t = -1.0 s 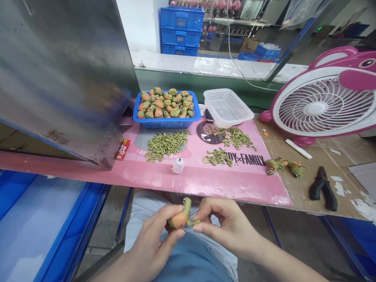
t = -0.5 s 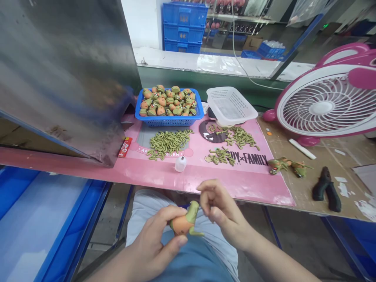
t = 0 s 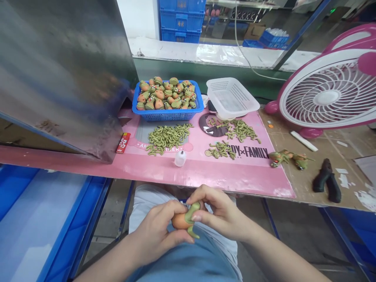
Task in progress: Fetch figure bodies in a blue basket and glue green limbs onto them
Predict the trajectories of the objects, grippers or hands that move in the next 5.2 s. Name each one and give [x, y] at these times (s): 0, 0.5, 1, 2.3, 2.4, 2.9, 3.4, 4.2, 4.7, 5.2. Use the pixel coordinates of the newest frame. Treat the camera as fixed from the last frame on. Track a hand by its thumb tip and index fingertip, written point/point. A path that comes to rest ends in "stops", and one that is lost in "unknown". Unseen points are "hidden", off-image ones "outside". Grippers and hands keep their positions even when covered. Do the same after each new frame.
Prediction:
green and orange figure body: [184, 219] [178, 213] [160, 186] [181, 206] [181, 206] [180, 205] [180, 206] [170, 194] [162, 190] [154, 185]
translucent glue bottle: [180, 158] [180, 158] [178, 159] [224, 222] [234, 235] [233, 236] [232, 234] [218, 207] [196, 158] [194, 160]
small green limb: [193, 233] [186, 223] [155, 179] [186, 195] [186, 196] [185, 194] [185, 194] [177, 186] [166, 181] [154, 176]
left hand: [196, 239]/[191, 222] [187, 228]/[183, 215] [155, 179]/[159, 188] [176, 197]/[182, 201] [175, 196]/[182, 201] [176, 196]/[181, 200] [176, 197]/[181, 201] [171, 190]/[171, 188] unknown
right hand: [189, 215]/[189, 208] [182, 210]/[182, 203] [174, 164]/[178, 159] unknown

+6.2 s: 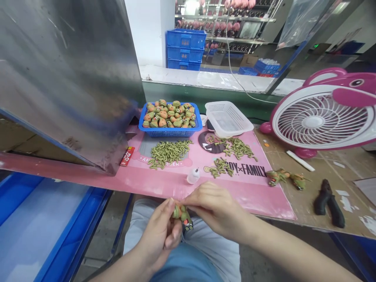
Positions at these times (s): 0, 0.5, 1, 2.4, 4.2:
green and orange figure body: [183, 215] [185, 218] [182, 211] [183, 226] [269, 159]
small green limb: [183, 208] [184, 209] [183, 202] [188, 233] hidden
left hand: [178, 198]/[182, 211] [183, 198]/[182, 219] [178, 196]/[184, 201] [192, 232]/[191, 220] [183, 93]/[181, 92]
right hand: [189, 207]/[179, 210] [189, 207]/[182, 210] [191, 218]/[192, 207] [196, 231]/[194, 217] [188, 180]/[192, 171]

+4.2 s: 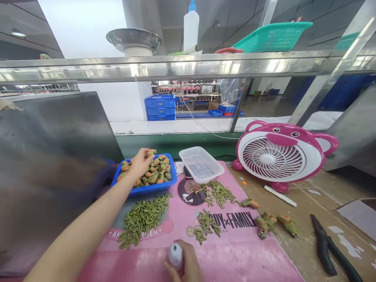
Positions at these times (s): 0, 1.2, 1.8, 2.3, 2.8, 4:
green and orange figure body: [150, 153] outside outside outside outside hidden
translucent glue bottle: [176, 255] outside outside outside outside [156, 260]
left hand: [154, 154]/[154, 152] outside outside outside outside unknown
right hand: [169, 260]/[173, 243] outside outside outside outside [166, 216]/[165, 216]

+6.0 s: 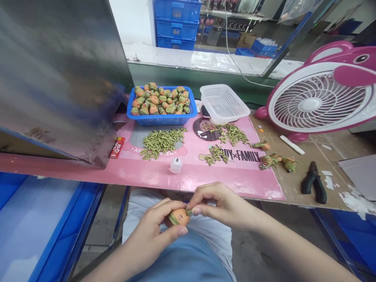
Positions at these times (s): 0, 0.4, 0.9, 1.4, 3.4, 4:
green and orange figure body: [179, 217] [178, 217] [179, 220] [179, 222] [171, 210] [170, 209]
translucent glue bottle: [176, 165] [176, 165] [176, 165] [176, 165] [213, 237] [213, 237]
small green limb: [189, 212] [187, 214] [187, 216] [185, 217] [176, 199] [175, 198]
left hand: [188, 226]/[191, 210] [186, 225]/[189, 216] [188, 226]/[192, 219] [187, 224]/[192, 219] [166, 206]/[172, 201] [165, 205]/[171, 199]
right hand: [190, 210]/[188, 213] [186, 212]/[189, 217] [185, 214]/[186, 216] [184, 215]/[185, 216] [220, 248]/[212, 223] [221, 246]/[213, 224]

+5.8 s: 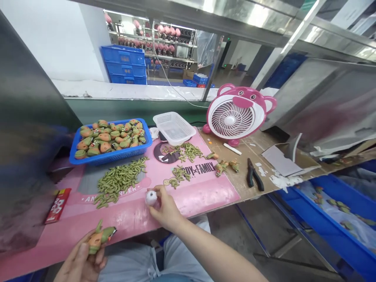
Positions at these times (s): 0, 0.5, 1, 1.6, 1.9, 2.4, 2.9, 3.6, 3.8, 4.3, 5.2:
green and orange figure body: [100, 239] [106, 247] [115, 257] [148, 256] [147, 258] [148, 257] [130, 243] [90, 272] [88, 273] [92, 276] [133, 263]
translucent glue bottle: [152, 199] [150, 201] [150, 201] [150, 201] [150, 201] [150, 201] [150, 201] [145, 192] [143, 177] stops
small green limb: [99, 226] [106, 233] [115, 241] hidden hidden hidden [134, 226] [94, 251] [92, 251] [98, 256] hidden
small green limb: hidden hidden [181, 169] [149, 245] [148, 244] [148, 244] [146, 221] [144, 202] [144, 202] [144, 202] [125, 258]
right hand: [149, 209]/[151, 193] [183, 170]/[186, 171] [181, 171]/[181, 170] [153, 236]/[145, 245] [151, 238]/[143, 246] [149, 237]/[142, 245] [178, 252]/[176, 209] [143, 199]/[147, 196] [146, 182]/[150, 178] [148, 202]/[147, 203] [139, 245]/[133, 253]

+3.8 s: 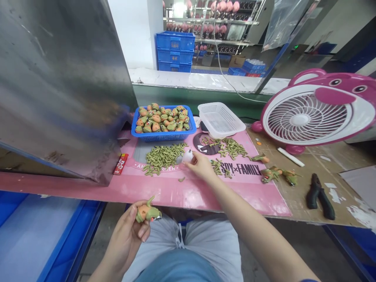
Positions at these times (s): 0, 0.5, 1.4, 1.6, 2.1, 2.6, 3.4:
green and orange figure body: [148, 213] [150, 215] [181, 223] [183, 225] [185, 225] [188, 230] [187, 230]
small green limb: [182, 179] [181, 180] [183, 213] [183, 214] [183, 213] [185, 216] [190, 222]
left hand: [140, 204]/[149, 203] [144, 205]/[153, 206] [177, 204]/[182, 211] [178, 205]/[182, 214] [183, 203]/[184, 215] [191, 213]/[186, 217] [181, 213]/[186, 221]
right hand: [184, 163]/[188, 161] [183, 181]/[183, 182] [189, 209]/[187, 213] [188, 211]/[188, 212] [190, 210]/[188, 218] [190, 211]/[187, 220] [192, 221]/[185, 220]

